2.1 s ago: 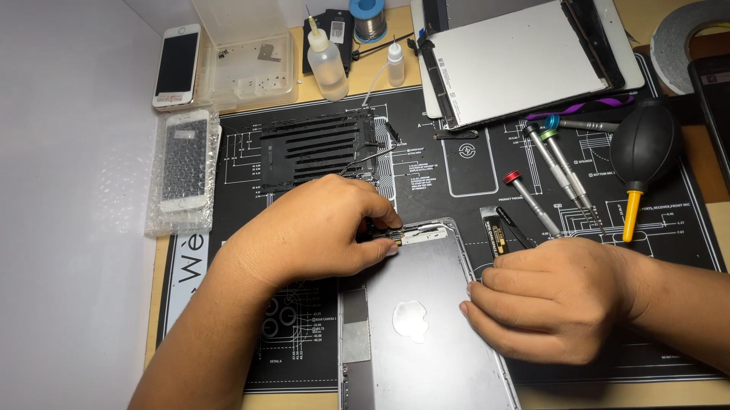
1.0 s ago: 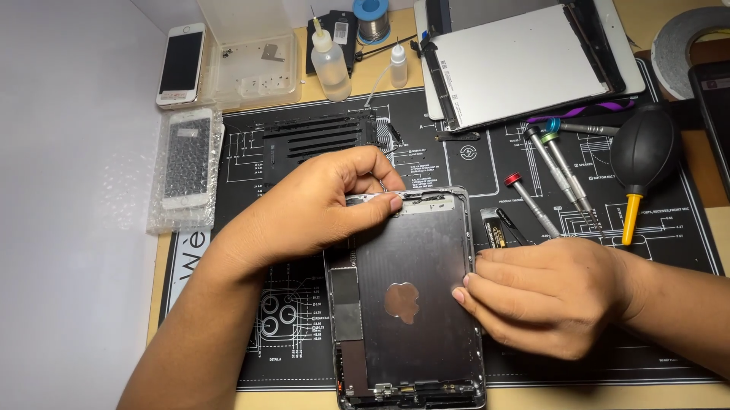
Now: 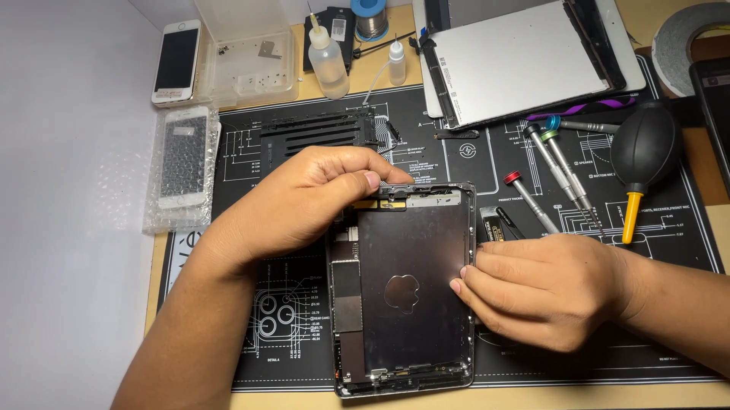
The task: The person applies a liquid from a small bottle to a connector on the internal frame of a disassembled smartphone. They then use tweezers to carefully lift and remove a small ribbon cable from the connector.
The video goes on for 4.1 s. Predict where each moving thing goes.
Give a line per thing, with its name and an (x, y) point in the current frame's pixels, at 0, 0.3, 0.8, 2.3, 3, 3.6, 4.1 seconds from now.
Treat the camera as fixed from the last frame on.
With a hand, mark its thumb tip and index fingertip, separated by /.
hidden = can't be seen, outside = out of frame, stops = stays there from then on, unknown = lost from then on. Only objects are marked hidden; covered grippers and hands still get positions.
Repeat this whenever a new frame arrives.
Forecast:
open silver tablet housing: (401, 289) (403, 292) (406, 291) (405, 274) (395, 287) (405, 299) (417, 301)
flat black pry tool: (494, 228) (494, 228) (494, 228) (494, 228) (494, 228) (494, 236) (476, 225)
left hand: (376, 177)/(411, 185) (381, 202)/(416, 182) (381, 207)/(417, 180) (386, 198)/(394, 176) (367, 217)/(376, 188) (375, 208)/(379, 199) (387, 210)/(390, 200)
right hand: (469, 294)/(463, 286) (469, 296)/(466, 288) (465, 290)/(468, 287) (502, 299)/(487, 250) (492, 267)/(537, 254) (510, 263)/(527, 275) (485, 236)/(477, 224)

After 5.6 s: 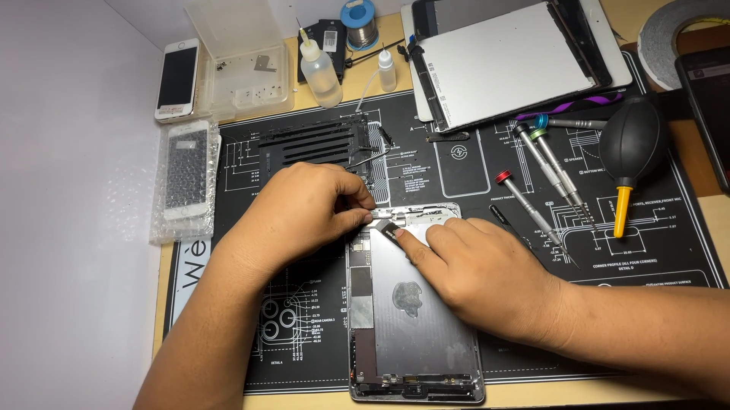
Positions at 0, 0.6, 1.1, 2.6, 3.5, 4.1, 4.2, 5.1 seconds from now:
left hand: (364, 217)/(366, 212) (354, 220)/(363, 220) (354, 219)/(365, 220) (344, 217)/(356, 209) (347, 219)/(358, 222) (362, 216)/(359, 216) stops
right hand: (427, 255)/(402, 233) (417, 261)/(398, 236) (415, 276)/(395, 232) (413, 255)/(393, 225) stops

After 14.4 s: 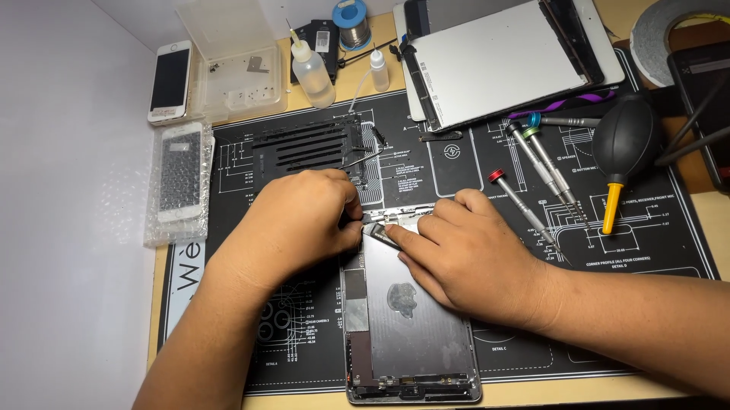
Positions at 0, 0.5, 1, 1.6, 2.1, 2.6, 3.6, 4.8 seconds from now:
left hand: (351, 221)/(346, 222) (350, 231)/(347, 225) (348, 230)/(347, 224) (356, 232)/(347, 229) (357, 236)/(348, 229) (360, 237)/(348, 237) (334, 218)/(345, 219) (355, 241)/(352, 229)

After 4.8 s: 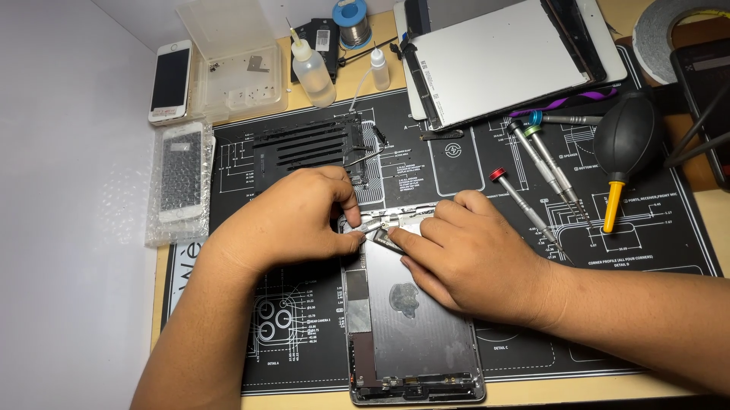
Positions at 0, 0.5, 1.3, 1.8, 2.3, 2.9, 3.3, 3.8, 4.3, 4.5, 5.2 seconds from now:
flat black pry tool: (386, 239) (386, 243) (449, 177) (444, 197) (439, 199) (473, 192) (465, 197) (444, 201) (440, 203) (437, 204) (420, 213)
small black flex cable piece: (370, 225) (363, 216) (366, 152) (378, 157) (376, 154) (371, 148) stops
left hand: (356, 241)/(353, 229) (345, 227)/(348, 219) (353, 159)/(345, 156) (365, 166)/(356, 164) (364, 164)/(353, 161) (358, 160)/(355, 155) (358, 159)/(357, 152) (366, 229)/(364, 228) (372, 231)/(371, 227) (373, 226)/(370, 225) (378, 230)/(376, 226)
right hand: (404, 258)/(395, 233) (402, 255)/(393, 232) (482, 201)/(453, 165) (476, 212)/(442, 183) (472, 214)/(439, 186) (508, 212)/(475, 173) (495, 217)/(472, 175) (470, 217)/(458, 180) (466, 217)/(450, 184) (464, 218)/(449, 184) (444, 213)/(428, 205)

